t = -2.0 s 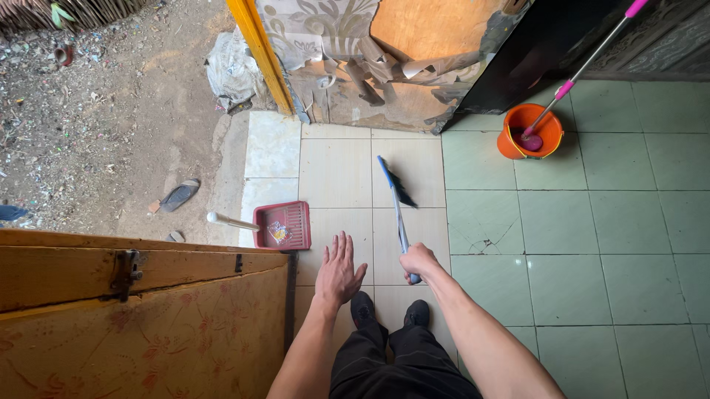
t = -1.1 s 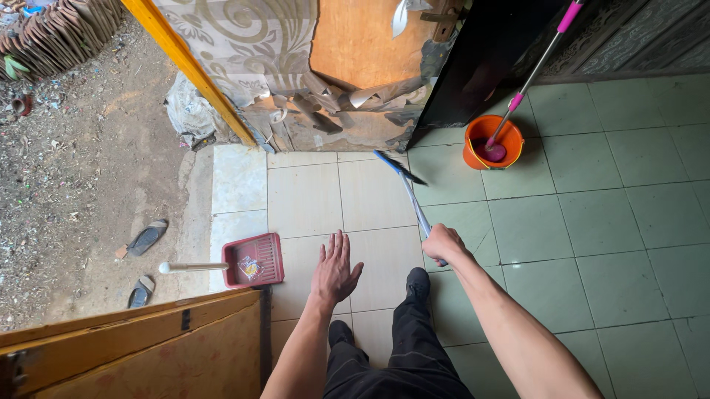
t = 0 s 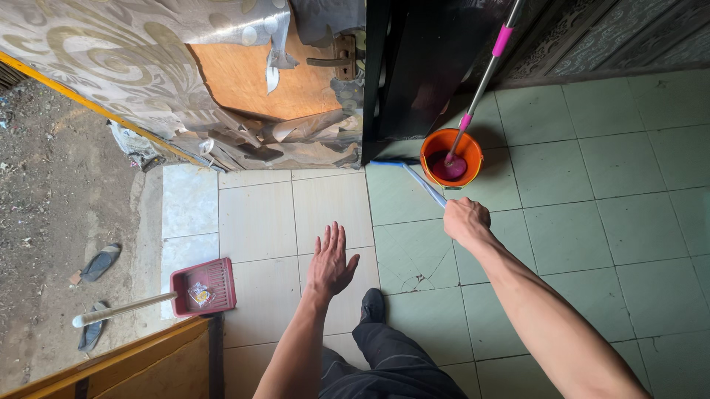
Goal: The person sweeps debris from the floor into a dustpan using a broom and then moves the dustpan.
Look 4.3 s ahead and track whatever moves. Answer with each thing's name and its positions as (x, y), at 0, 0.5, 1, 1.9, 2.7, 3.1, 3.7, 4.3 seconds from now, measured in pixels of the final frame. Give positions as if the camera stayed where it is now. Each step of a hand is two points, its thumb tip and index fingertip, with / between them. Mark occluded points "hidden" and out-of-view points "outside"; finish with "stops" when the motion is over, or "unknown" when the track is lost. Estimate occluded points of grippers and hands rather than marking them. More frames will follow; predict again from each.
blue broom with black bristles: (419, 180) (416, 194) (427, 204) (363, 218) (282, 254) (285, 253) (258, 224) (232, 259)
left hand: (357, 256)/(339, 226) (369, 253)/(350, 222) (379, 259)/(362, 227) (337, 277)/(318, 246) (285, 305)/(261, 276) (268, 315)/(242, 289) (236, 322)/(209, 300) (218, 332)/(191, 311)
right hand: (457, 221)/(455, 218) (458, 241)/(455, 236) (464, 252)/(463, 248) (406, 271)/(405, 268) (345, 294)/(337, 291) (334, 292)/(335, 286) (302, 254)/(305, 248) (293, 290)/(295, 285)

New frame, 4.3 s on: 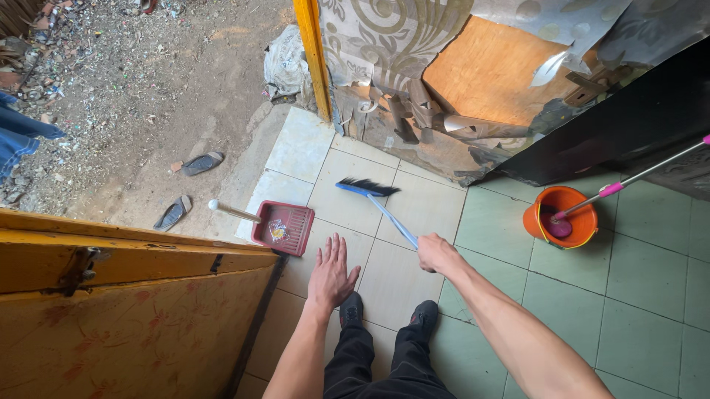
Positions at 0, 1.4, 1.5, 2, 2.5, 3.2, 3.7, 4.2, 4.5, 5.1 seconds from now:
blue broom with black bristles: (383, 211) (372, 293) (368, 308) (382, 264) (343, 322) (335, 315) (371, 278) (418, 228) (430, 240) (344, 250)
left hand: (358, 267)/(339, 238) (375, 316)/(348, 291) (371, 321)/(344, 296) (363, 328)/(336, 302) (350, 337)/(322, 313) (339, 350)/(310, 325) (354, 339)/(327, 313) (369, 308)/(343, 282) (363, 304)/(339, 277) (317, 292)/(300, 262)
right hand: (429, 262)/(430, 258) (425, 274)/(437, 265) (418, 291)/(426, 281) (438, 253)/(443, 247) (397, 306)/(409, 297) (394, 308)/(406, 310) (425, 279)/(431, 273) (460, 267)/(455, 260) (448, 284)/(447, 287) (365, 302)/(364, 306)

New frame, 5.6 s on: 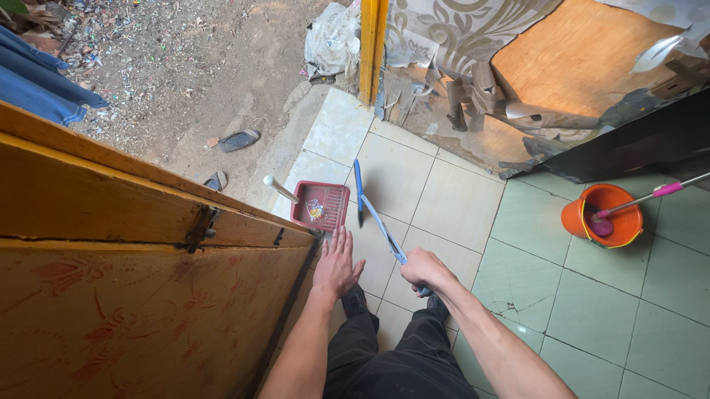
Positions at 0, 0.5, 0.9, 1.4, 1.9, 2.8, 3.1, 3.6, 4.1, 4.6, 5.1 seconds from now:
blue broom with black bristles: (376, 217) (365, 215) (402, 215) (396, 237) (366, 215) (376, 211) (380, 174) (386, 171) (416, 190) (409, 216) (427, 192)
left hand: (363, 261)/(346, 231) (360, 259)/(342, 230) (363, 258)/(347, 229) (364, 263)/(348, 234) (364, 262)/(346, 233) (367, 257)/(348, 229) (366, 246)/(345, 219) (373, 248)/(352, 220) (382, 253)/(361, 225) (382, 261)/(362, 232) (383, 259)/(364, 230)
right hand: (411, 268)/(403, 271) (396, 260)/(393, 266) (427, 263)/(426, 272) (413, 271)/(409, 279) (400, 256)/(398, 262) (411, 250)/(407, 258) (403, 217)/(406, 222) (427, 204)/(426, 204) (460, 227)/(458, 226) (431, 269)/(434, 262) (466, 240)/(465, 244)

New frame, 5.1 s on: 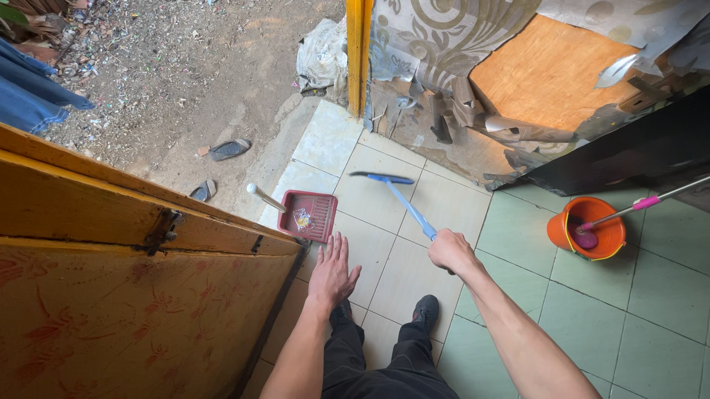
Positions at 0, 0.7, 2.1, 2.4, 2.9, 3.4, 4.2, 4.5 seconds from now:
blue broom with black bristles: (402, 199) (399, 218) (372, 216) (417, 203) (417, 226) (456, 209) (477, 193) (463, 199)
left hand: (359, 266)/(341, 237) (369, 271)/(352, 241) (349, 267)/(333, 238) (361, 268)/(346, 237) (390, 264)/(376, 232) (402, 263)/(389, 229) (431, 270)/(415, 238) (425, 275)/(406, 245)
right hand: (439, 247)/(438, 252) (421, 264)/(423, 255) (412, 270)/(408, 272) (436, 256)/(439, 248) (459, 264)/(455, 266) (482, 263)/(480, 258) (498, 243)/(500, 243) (485, 246)/(482, 247)

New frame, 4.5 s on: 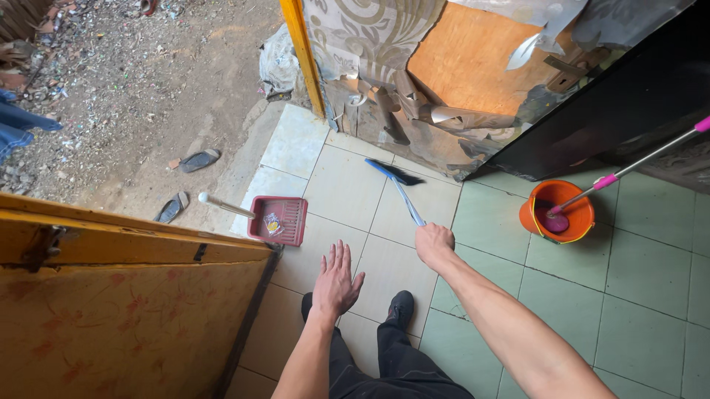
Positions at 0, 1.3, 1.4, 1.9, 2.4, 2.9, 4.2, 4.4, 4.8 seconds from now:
blue broom with black bristles: (404, 196) (426, 216) (419, 223) (376, 237) (383, 254) (410, 247) (533, 217) (537, 204) (539, 210)
left hand: (362, 274)/(343, 245) (379, 271)/(361, 240) (375, 273)/(360, 241) (352, 283)/(343, 249) (350, 289)/(344, 255) (356, 289)/(352, 254) (459, 260)/(452, 225) (490, 262)/(478, 227) (506, 267)/(493, 232)
right hand: (427, 241)/(426, 242) (450, 271)/(453, 255) (440, 272)/(443, 277) (414, 299)/(413, 292) (396, 313)/(399, 313) (418, 318)/(418, 315) (547, 270)/(548, 266) (554, 258)/(555, 250) (564, 264)/(564, 255)

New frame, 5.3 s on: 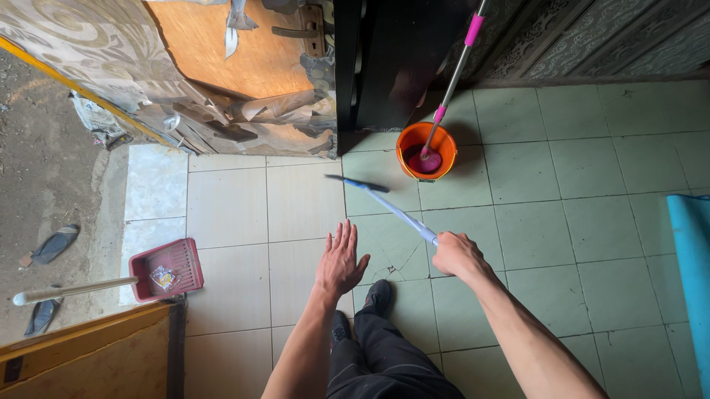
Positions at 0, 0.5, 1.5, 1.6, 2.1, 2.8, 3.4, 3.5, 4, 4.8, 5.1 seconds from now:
blue broom with black bristles: (387, 204) (390, 216) (357, 264) (346, 267) (377, 248) (331, 256) (294, 284) (301, 279) (366, 290) (404, 277) (386, 315)
left hand: (368, 256)/(351, 225) (358, 274)/(341, 242) (356, 304)/(341, 268) (356, 306)/(341, 269) (341, 318)/(325, 283) (325, 324)/(308, 288) (315, 335)/(296, 300) (316, 336)/(296, 301) (327, 343)/(310, 307) (333, 368)/(317, 329) (343, 379)/(326, 340)
right hand: (449, 259)/(441, 250) (416, 271)/(417, 266) (396, 313)/(395, 315) (391, 316)/(391, 319) (406, 306)/(407, 297) (380, 311)/(381, 311) (347, 326)/(345, 330) (355, 322)/(354, 325) (386, 337)/(387, 336) (418, 335)/(421, 325) (395, 358)/(394, 355)

